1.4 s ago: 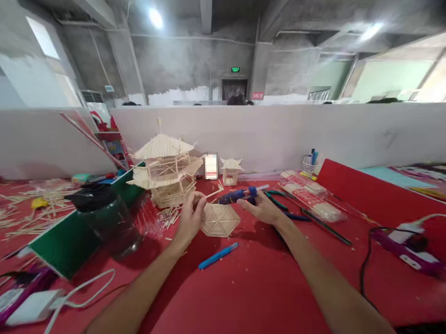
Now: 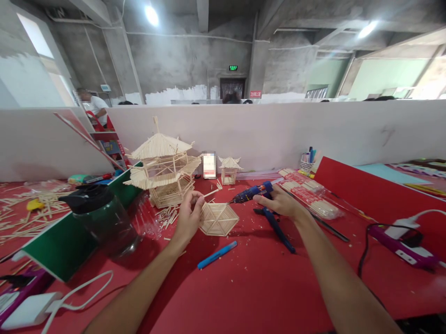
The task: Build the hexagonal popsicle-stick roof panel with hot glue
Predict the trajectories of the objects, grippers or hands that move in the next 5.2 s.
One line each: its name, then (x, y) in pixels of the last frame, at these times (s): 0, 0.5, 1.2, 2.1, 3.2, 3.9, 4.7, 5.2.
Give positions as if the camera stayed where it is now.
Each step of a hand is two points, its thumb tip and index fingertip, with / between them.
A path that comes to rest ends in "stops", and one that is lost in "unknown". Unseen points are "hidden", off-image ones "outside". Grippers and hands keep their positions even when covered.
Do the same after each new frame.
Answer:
blue hot glue gun: (253, 193) (253, 192) (252, 184) (240, 189) (233, 199) stops
short wooden stick: (210, 193) (210, 193) (210, 192) (210, 193) (211, 192) (213, 195) (213, 201) (214, 202)
right hand: (253, 196)/(255, 198) (253, 195)/(258, 199) (254, 188)/(257, 199) (239, 195)/(246, 202) (230, 187)/(227, 186) (225, 191)/(221, 192) (223, 197)/(220, 199) (223, 198)/(221, 200)

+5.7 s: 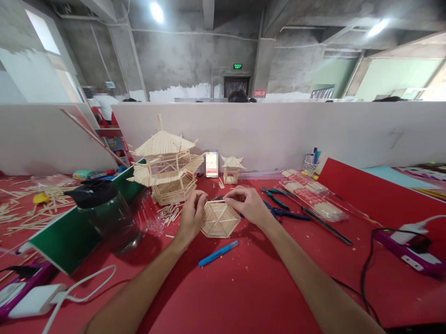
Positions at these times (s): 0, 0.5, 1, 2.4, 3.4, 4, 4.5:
hexagonal wooden stick panel: (220, 219) (220, 219) (219, 220) (219, 219) (220, 219) (219, 210) (217, 209)
left hand: (205, 195)/(207, 199) (205, 195)/(207, 199) (215, 204)/(217, 197) (217, 203)/(213, 201) (215, 202)/(215, 205) (220, 212)/(220, 202) (214, 205)/(211, 204)
right hand: (226, 198)/(224, 200) (227, 204)/(223, 199) (227, 210)/(223, 202) (227, 210)/(223, 202) (227, 210)/(223, 205) (225, 207)/(220, 196) (232, 193)/(235, 196)

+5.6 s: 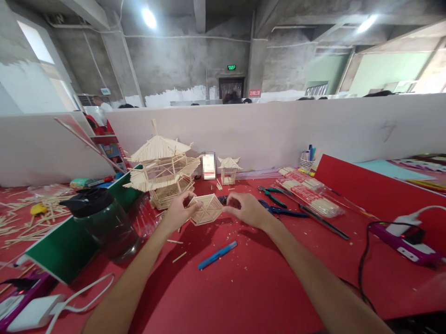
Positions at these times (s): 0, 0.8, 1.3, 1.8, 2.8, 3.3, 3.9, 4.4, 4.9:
hexagonal wooden stick panel: (206, 210) (206, 209) (204, 208) (220, 196) (224, 202) (216, 214) stops
long wooden stick: hidden hidden (181, 222) (182, 217) (182, 198) (204, 192) (220, 197) (219, 197) (222, 189)
left hand: (202, 203)/(196, 204) (201, 203)/(197, 192) (201, 202)/(194, 190) (186, 206)/(182, 203) (190, 192)/(184, 190) (196, 195)/(198, 194) (208, 202)/(210, 200) (209, 211)/(208, 194) (210, 210)/(207, 200)
right hand: (222, 209)/(229, 210) (222, 203)/(223, 197) (216, 212)/(214, 202) (230, 193)/(228, 192) (233, 195)/(236, 185) (225, 210)/(215, 193) (225, 215)/(210, 193) (226, 213)/(216, 187) (223, 212)/(220, 185)

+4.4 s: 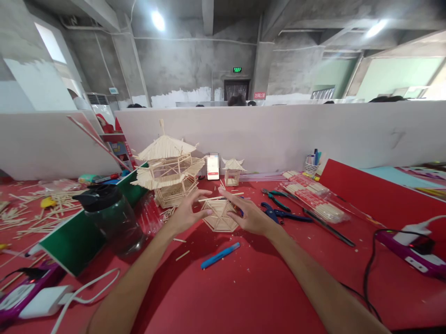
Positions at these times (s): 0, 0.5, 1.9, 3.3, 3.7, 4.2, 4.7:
left hand: (213, 210)/(213, 194) (214, 210)/(211, 200) (216, 208)/(216, 198) (213, 204)/(209, 204) (212, 203)/(208, 203) (218, 205)/(223, 200) (217, 203)/(222, 201)
right hand: (229, 214)/(221, 187) (227, 212)/(225, 185) (234, 197)/(233, 199) (235, 197)/(235, 199) (235, 197)/(235, 199) (234, 198)/(234, 200) (236, 197)/(233, 196)

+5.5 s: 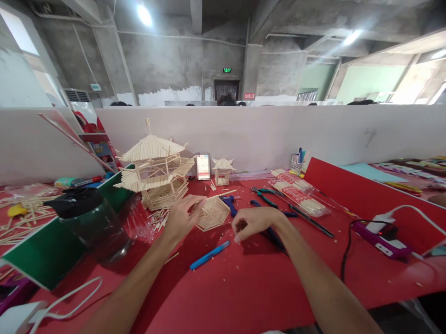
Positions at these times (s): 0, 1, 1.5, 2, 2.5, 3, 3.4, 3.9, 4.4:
hexagonal wooden stick panel: (212, 213) (212, 212) (212, 214) (212, 214) (212, 214) (212, 214) (208, 212) (202, 220) (207, 222)
light blue pen: (208, 256) (201, 244) (246, 188) (237, 192) (235, 194) (240, 191) (243, 194) (237, 203) (231, 208)
left hand: (204, 203)/(208, 200) (203, 202)/(208, 200) (203, 203)/(207, 201) (204, 202)/(207, 201) (204, 203)/(207, 201) (203, 202)/(207, 201) (200, 200)/(199, 190) (193, 210)/(192, 210) (214, 221)/(215, 222)
right hand: (234, 242)/(240, 243) (205, 248)/(204, 251) (233, 189)/(230, 188) (227, 193)/(224, 193) (226, 194)/(224, 194) (230, 191)/(222, 185) (231, 189)/(228, 187) (224, 201)/(219, 200) (222, 207)/(214, 205)

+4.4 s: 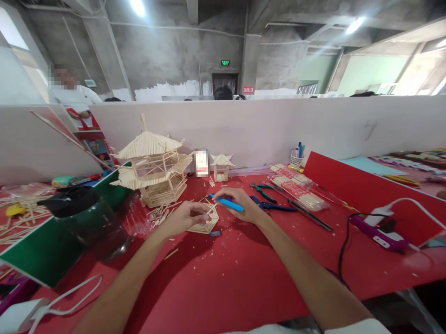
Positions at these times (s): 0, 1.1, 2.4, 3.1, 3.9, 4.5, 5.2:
light blue pen: (229, 204) (233, 237) stops
dark blue cutting pliers: (270, 207) (265, 212) (212, 206) (209, 206) (207, 205) (206, 205) (203, 206)
left hand: (212, 218)/(213, 218) (201, 207)/(196, 187) (201, 203)/(195, 184) (201, 202)/(196, 183) (201, 202)/(195, 184) (200, 202)/(195, 183) (198, 209)/(199, 188)
right hand: (220, 204)/(212, 201) (262, 222)/(267, 208) (214, 207)/(207, 201) (214, 207)/(205, 201) (214, 206)/(205, 201) (214, 206)/(205, 202) (210, 207)/(214, 214)

